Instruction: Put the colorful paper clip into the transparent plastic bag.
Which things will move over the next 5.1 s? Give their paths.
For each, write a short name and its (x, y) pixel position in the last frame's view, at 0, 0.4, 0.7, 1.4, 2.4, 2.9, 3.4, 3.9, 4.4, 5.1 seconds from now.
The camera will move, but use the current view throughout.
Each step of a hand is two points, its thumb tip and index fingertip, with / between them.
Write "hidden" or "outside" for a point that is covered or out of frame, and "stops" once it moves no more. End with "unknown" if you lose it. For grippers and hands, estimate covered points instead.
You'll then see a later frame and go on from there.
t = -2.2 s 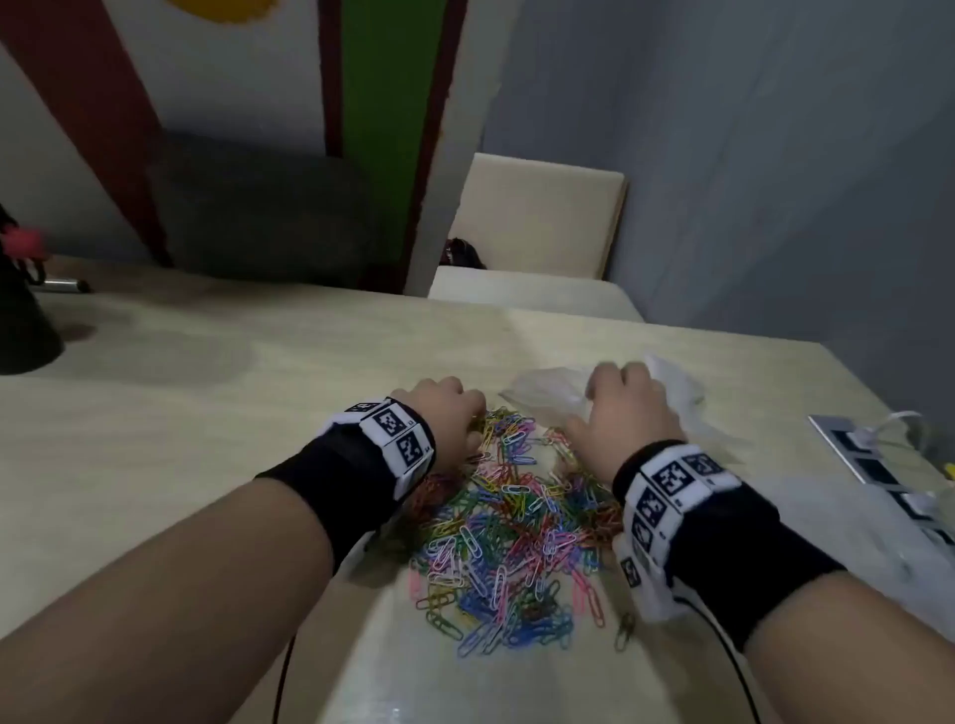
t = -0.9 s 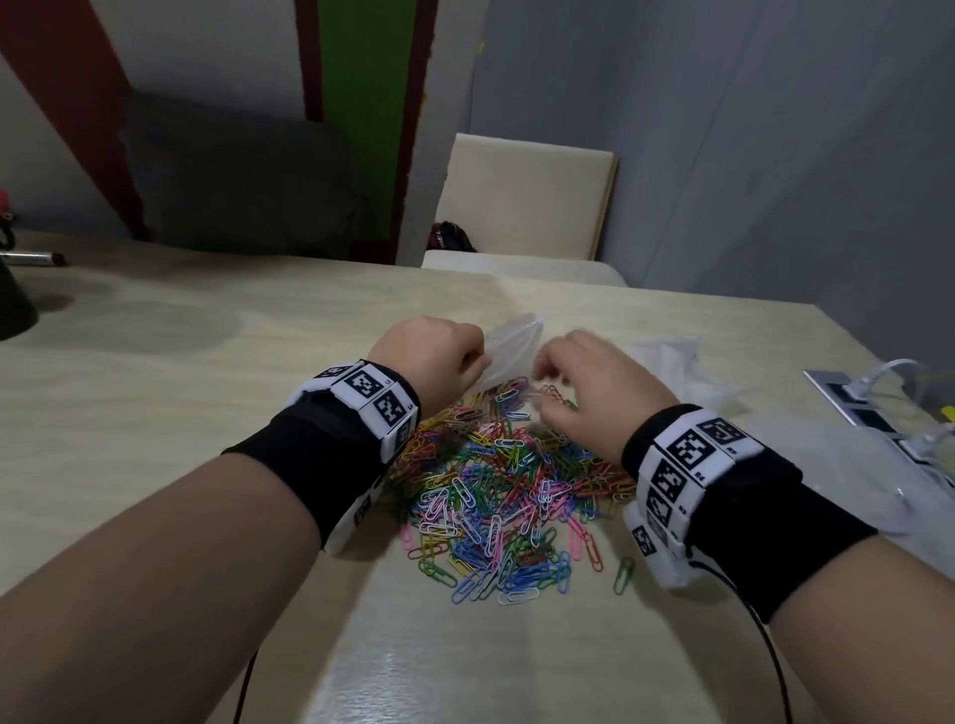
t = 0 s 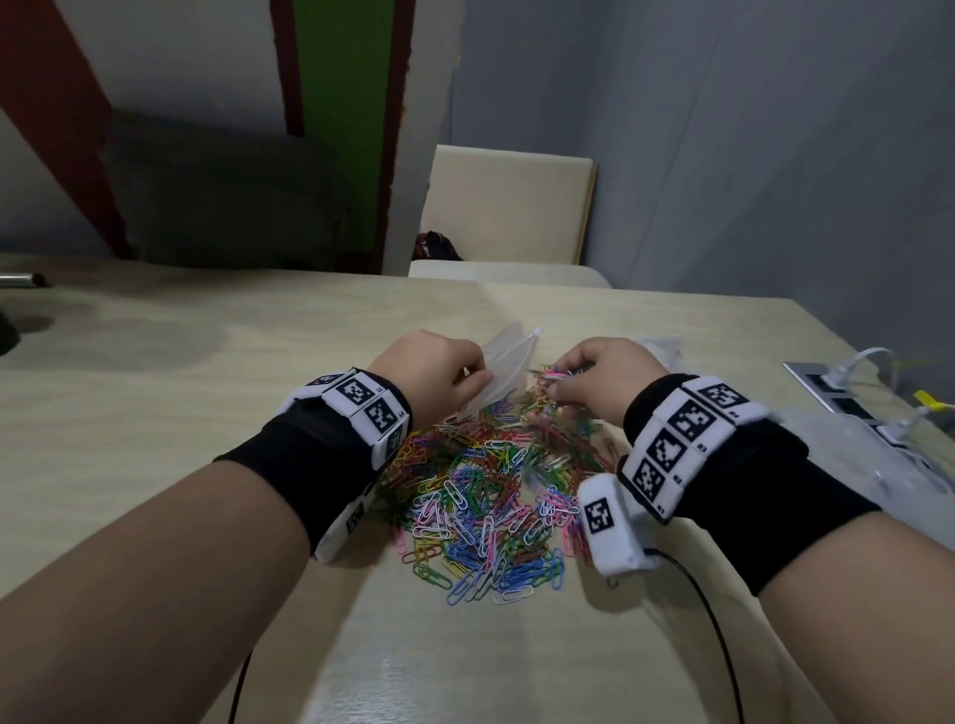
bunch of colorful paper clips: (552, 379) (515, 377) (521, 391) hidden hidden hidden hidden hidden hidden hidden
right hand: (551, 396)/(554, 384) (509, 364)/(513, 366) (509, 381)/(508, 374) (492, 404)/(519, 407) (508, 367)/(511, 368) (520, 370)/(503, 382) (530, 362)/(525, 356) (525, 449)/(524, 432) (523, 378)/(536, 374) (504, 422)/(537, 403)

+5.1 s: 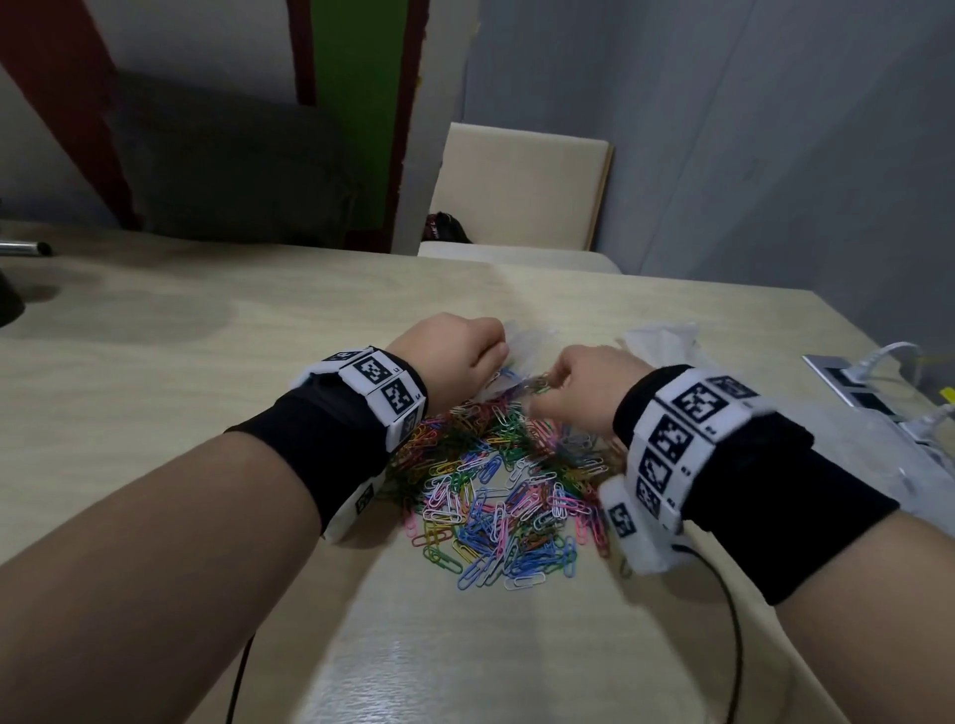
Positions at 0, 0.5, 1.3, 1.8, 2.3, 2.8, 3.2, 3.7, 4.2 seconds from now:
left hand: (506, 338)/(492, 350) (505, 339)/(492, 354) (507, 338)/(495, 355) (507, 322)/(495, 335) (506, 328)/(497, 341) (507, 323)/(495, 331) (505, 332)/(492, 340) (510, 337)/(497, 346) (510, 339)/(498, 349)
right hand: (519, 406)/(552, 388) (552, 446)/(567, 421) (523, 353)/(526, 344) (523, 383)/(550, 354) (523, 348)/(530, 340) (539, 396)/(521, 386) (545, 510)/(595, 452) (568, 441)/(571, 433) (527, 361)/(534, 360)

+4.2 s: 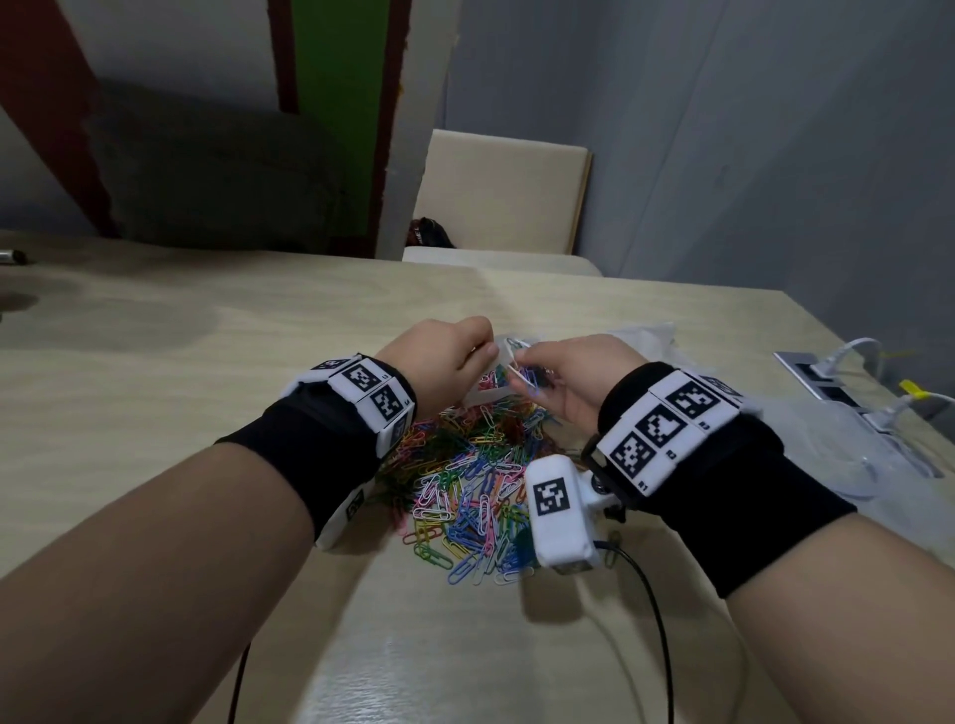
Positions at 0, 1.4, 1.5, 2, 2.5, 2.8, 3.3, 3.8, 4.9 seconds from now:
small transparent plastic bag: (497, 373) (518, 374) (525, 375) (550, 389) (553, 395) (551, 397) (540, 404) (541, 398) (553, 398)
bunch of colorful paper clips: hidden hidden hidden hidden (566, 430) (594, 400) (561, 387) hidden hidden
left hand: (494, 341)/(483, 350) (506, 344)/(494, 355) (514, 346)/(502, 358) (539, 361)/(525, 376) (543, 372)/(525, 384) stops
right hand: (511, 361)/(518, 360) (511, 490)/(516, 432) (528, 481)/(531, 437) (566, 463)/(553, 444) (578, 431)/(577, 427) (583, 384)/(589, 389) (556, 353)/(555, 388) (546, 390)/(548, 386) (592, 448)/(594, 452)

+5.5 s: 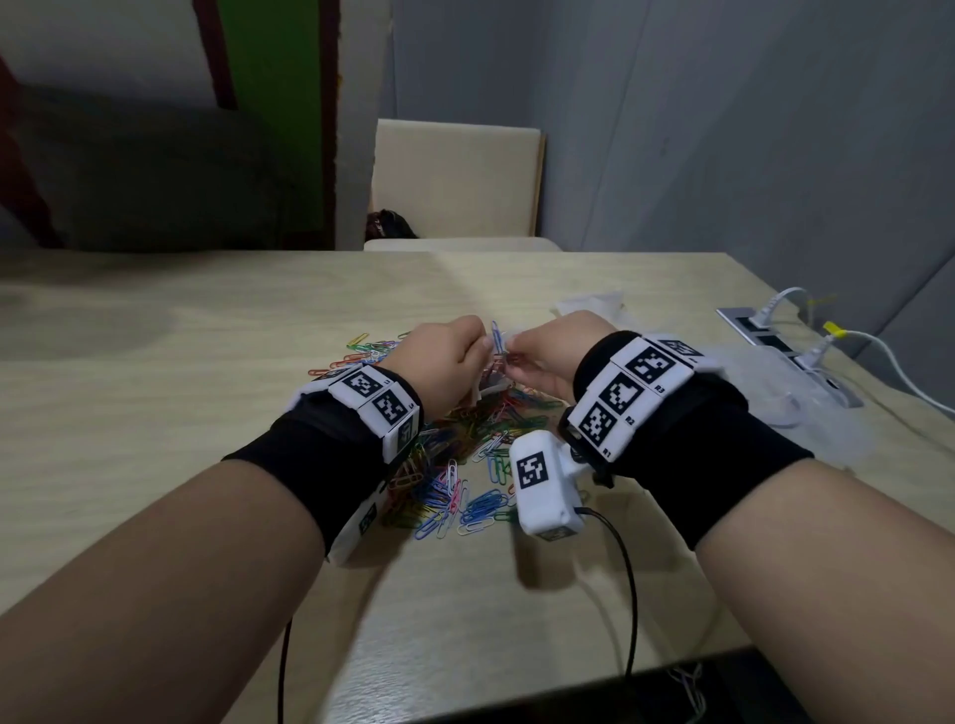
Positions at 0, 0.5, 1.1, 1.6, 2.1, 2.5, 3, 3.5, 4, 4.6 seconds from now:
small transparent plastic bag: (495, 372) (500, 366) (502, 362) (501, 363) (494, 369) (493, 368) (496, 355) (496, 352) (496, 355) (489, 366)
right hand: (505, 349)/(513, 342) (517, 436)/(557, 401) (509, 457)/(518, 416) (527, 412)/(526, 403) (501, 341)/(503, 336) unknown

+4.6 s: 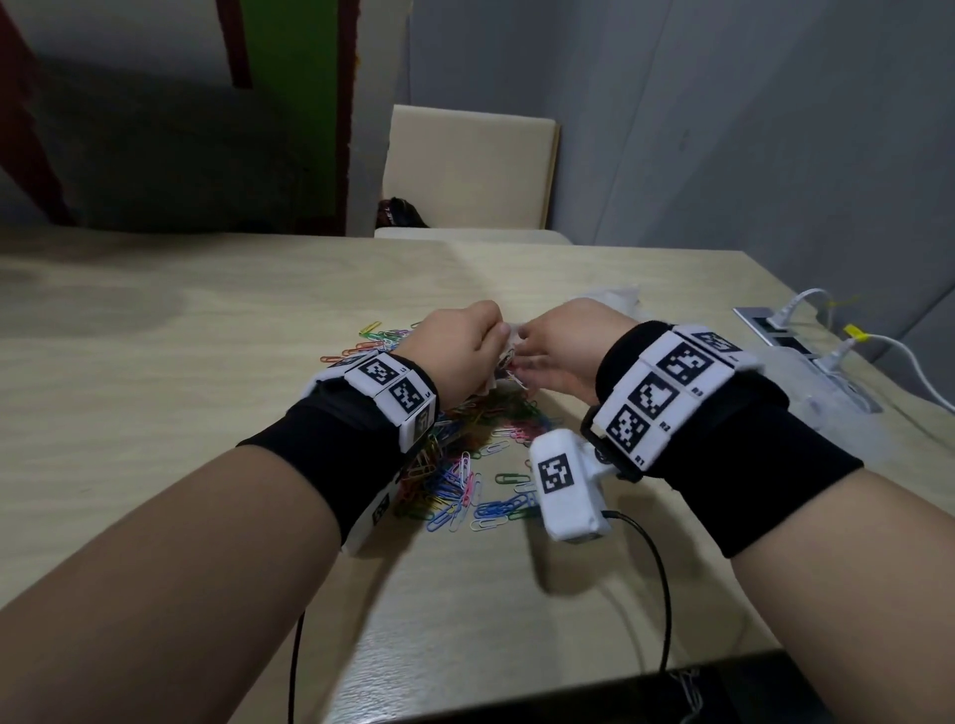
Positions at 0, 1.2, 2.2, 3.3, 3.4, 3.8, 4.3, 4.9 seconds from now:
small transparent plastic bag: (506, 358) (518, 352) (516, 363) (480, 330) (482, 331) (494, 344) (511, 373) (509, 371)
left hand: (504, 321)/(491, 339) (505, 320)/(492, 341) (508, 325)/(498, 350) (458, 280)/(443, 297) (461, 280)/(447, 297) (488, 300)/(475, 320) (510, 331)/(502, 361) (500, 317)/(486, 346)
right hand: (517, 344)/(511, 337) (526, 427)/(520, 395) (544, 359)/(530, 341) (459, 493)/(464, 409) (472, 468)/(479, 422) (520, 414)/(505, 416) (534, 349)/(527, 344) (545, 355)/(531, 339)

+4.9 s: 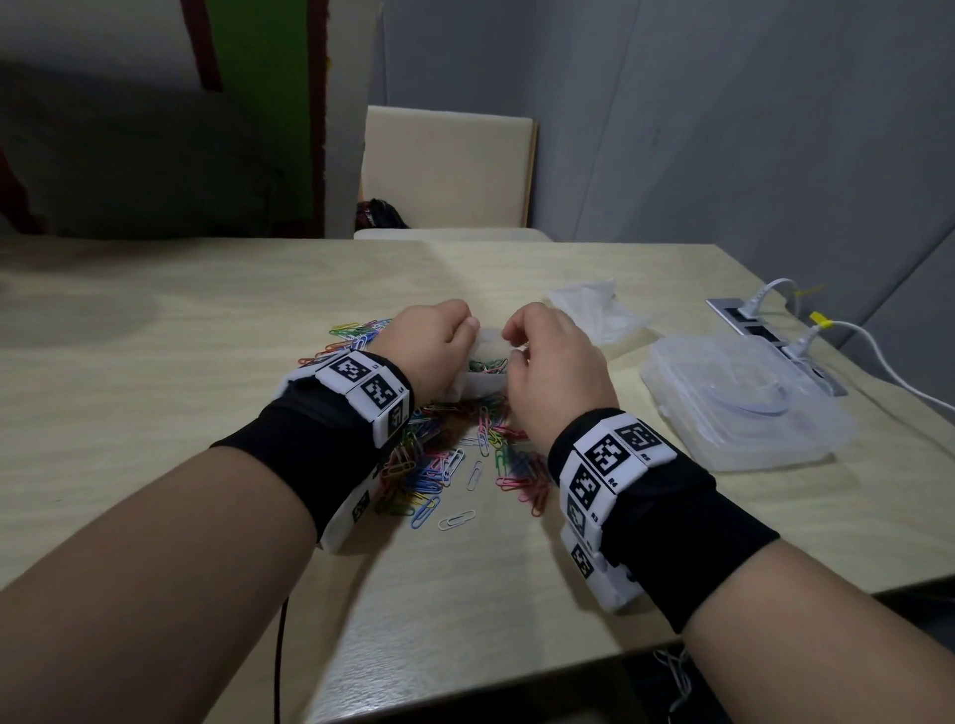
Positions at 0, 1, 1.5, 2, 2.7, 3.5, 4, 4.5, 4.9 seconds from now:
small transparent plastic bag: (485, 366) (476, 354) (471, 361) (476, 353) (475, 357) (476, 357) (472, 361) (470, 358) (470, 344)
left hand: (474, 313)/(461, 342) (465, 309)/(450, 330) (466, 309)/(452, 332) (460, 303)/(447, 326) (459, 311)/(447, 332) (462, 311)/(447, 334) (465, 311)/(449, 333) (458, 300)/(447, 321) (451, 291)/(441, 314)
right hand: (519, 349)/(504, 334) (508, 386)/(499, 378) (480, 336)/(483, 347) (548, 363)/(549, 369) (523, 525)/(560, 444) (517, 423)/(513, 421) (484, 349)/(493, 347) (483, 317)/(481, 322) (524, 332)/(523, 323)

